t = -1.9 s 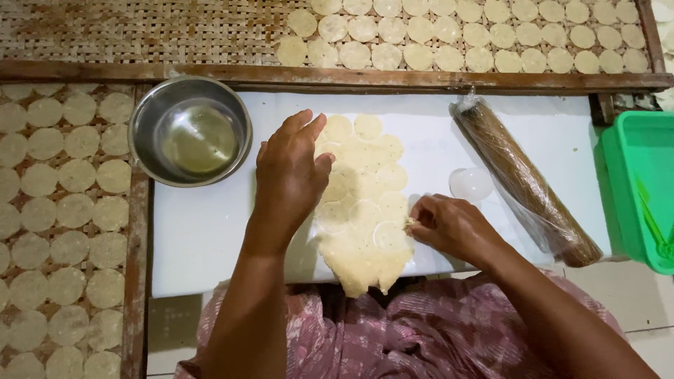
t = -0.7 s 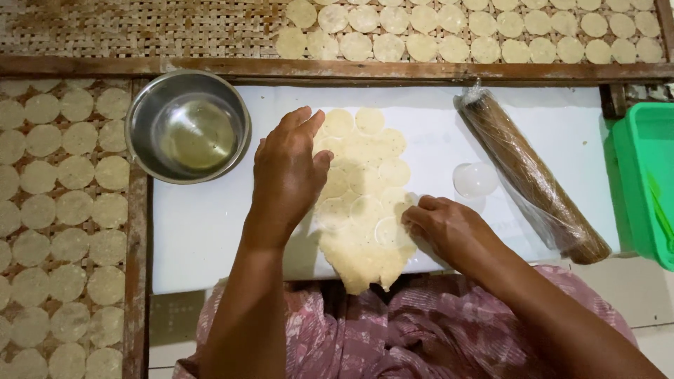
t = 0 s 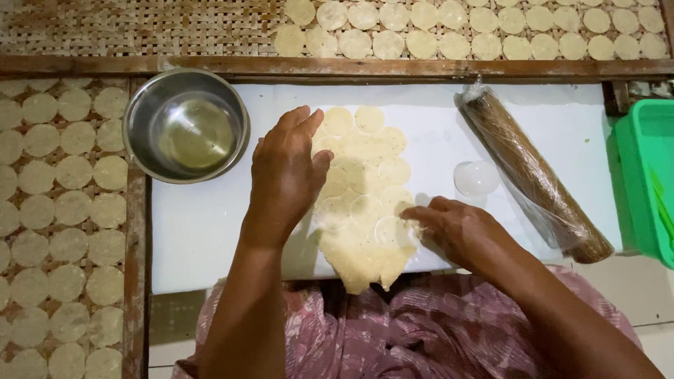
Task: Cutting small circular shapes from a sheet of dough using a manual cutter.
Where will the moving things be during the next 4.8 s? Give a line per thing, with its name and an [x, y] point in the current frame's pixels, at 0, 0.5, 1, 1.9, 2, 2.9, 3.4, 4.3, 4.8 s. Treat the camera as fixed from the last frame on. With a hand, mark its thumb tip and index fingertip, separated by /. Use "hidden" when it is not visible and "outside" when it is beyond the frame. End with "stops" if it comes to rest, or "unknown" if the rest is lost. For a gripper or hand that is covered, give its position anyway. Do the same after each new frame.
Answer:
pale yellow dough trimmings: [366, 261] [366, 261] [366, 261] [367, 262] [365, 263] [380, 272] [372, 257] [306, 266] [358, 158]
left hand: [324, 158]/[318, 116] [325, 158]/[319, 116] [325, 157]/[319, 113] [315, 156]/[308, 118] [311, 160]/[304, 121] [392, 291]/[358, 247] [356, 272]/[347, 241] [294, 288]/[285, 248] [249, 296]/[244, 245]
right hand: [426, 235]/[411, 222] [435, 220]/[431, 212] [426, 225]/[414, 220] [417, 261]/[418, 249] [410, 265]/[414, 256] [368, 249]/[375, 250] [370, 241]/[369, 218] [321, 295]/[288, 253] [385, 177]/[391, 93]

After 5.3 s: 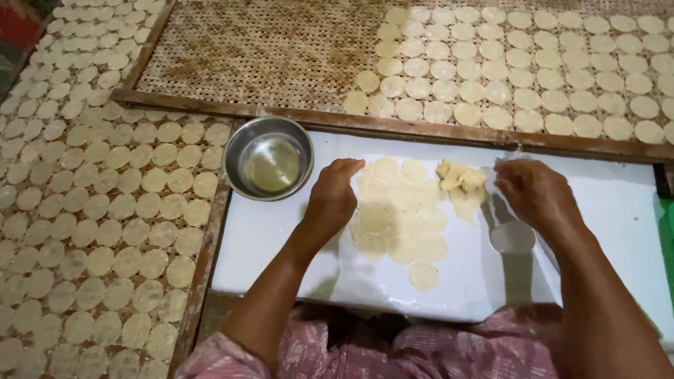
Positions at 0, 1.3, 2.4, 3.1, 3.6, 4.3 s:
left hand: [344, 186]/[361, 164] [340, 201]/[341, 201] [339, 196]/[347, 176] [344, 209]/[343, 205] [334, 222]/[337, 223] [341, 229]/[340, 226]
right hand: [500, 186]/[501, 174] [503, 191]/[502, 176] [496, 200]/[499, 179] [498, 202]/[502, 184] [503, 204]/[503, 181] [503, 197]/[502, 181]

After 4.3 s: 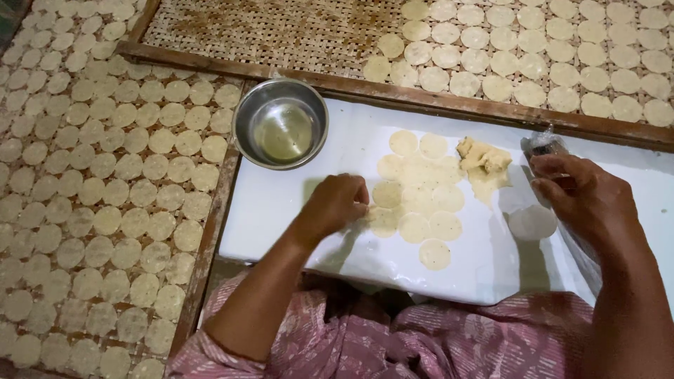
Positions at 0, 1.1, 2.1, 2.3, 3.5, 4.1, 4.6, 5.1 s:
pale yellow dough trimmings: [483, 164] [477, 158] [543, 170] stops
left hand: [361, 213]/[360, 209] [378, 139]/[381, 116] [357, 130]/[365, 114] [356, 130]/[364, 114] [381, 140]/[386, 119] [380, 140]/[383, 119] [381, 143]/[390, 121] [388, 161]/[422, 140]
right hand: [540, 190]/[542, 171] [484, 165]/[488, 132] [465, 191]/[459, 174] [480, 187]/[475, 178] [489, 176]/[484, 174] [480, 186]/[476, 179] [538, 195]/[537, 190] [561, 183]/[556, 164]

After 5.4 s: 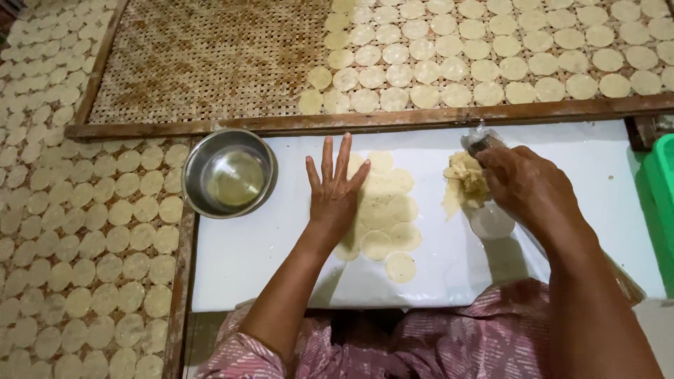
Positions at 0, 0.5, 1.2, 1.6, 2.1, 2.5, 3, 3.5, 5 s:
left hand: [346, 189]/[366, 163] [352, 189]/[365, 176] [337, 181]/[332, 181] [332, 185]/[355, 169] [342, 187]/[341, 191] [348, 200]/[347, 201] [337, 190]/[341, 185] [384, 197]/[381, 196] [305, 167]/[308, 142]
right hand: [489, 179]/[483, 161] [485, 181]/[479, 166] [482, 180]/[479, 164] [481, 182]/[474, 165] [481, 183]/[478, 167] [479, 184]/[477, 167] [466, 175]/[460, 163] [389, 203]/[383, 190] [498, 177]/[470, 158]

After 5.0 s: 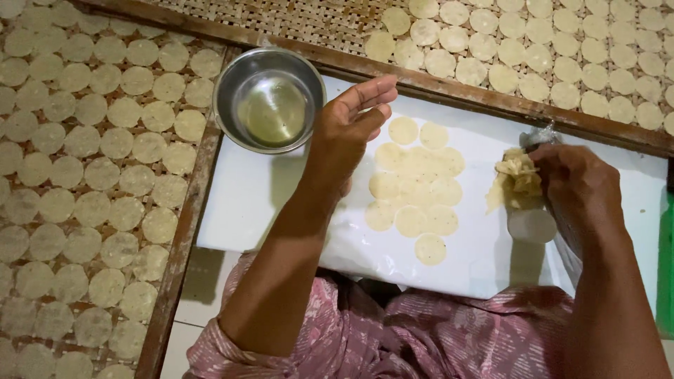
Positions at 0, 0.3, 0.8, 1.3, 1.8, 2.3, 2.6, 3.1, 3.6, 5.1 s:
right hand: [555, 187]/[533, 159] [489, 193]/[474, 168] [416, 218]/[401, 196] [415, 209]/[409, 203] [404, 219]/[414, 212] [524, 157]/[514, 150] [528, 190]/[533, 167] [544, 165]/[558, 163] [466, 213]/[434, 204] [458, 210]/[441, 190]

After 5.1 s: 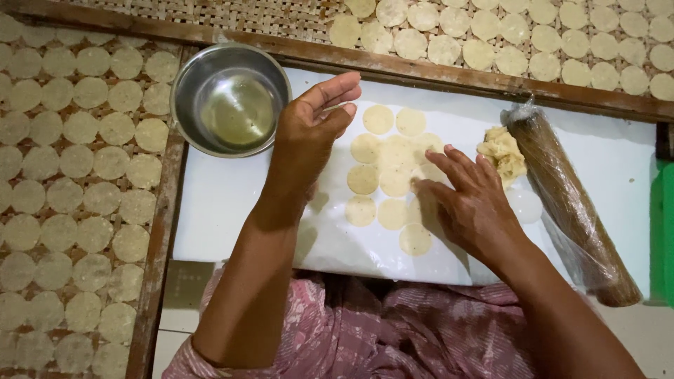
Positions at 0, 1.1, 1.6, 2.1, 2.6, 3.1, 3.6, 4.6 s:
right hand: [437, 204]/[420, 184] [420, 191]/[416, 179] [498, 170]/[488, 158] [512, 160]/[518, 154] [522, 163]/[528, 153] [526, 157]/[540, 155] [556, 135]/[560, 122] [433, 174]/[409, 168]

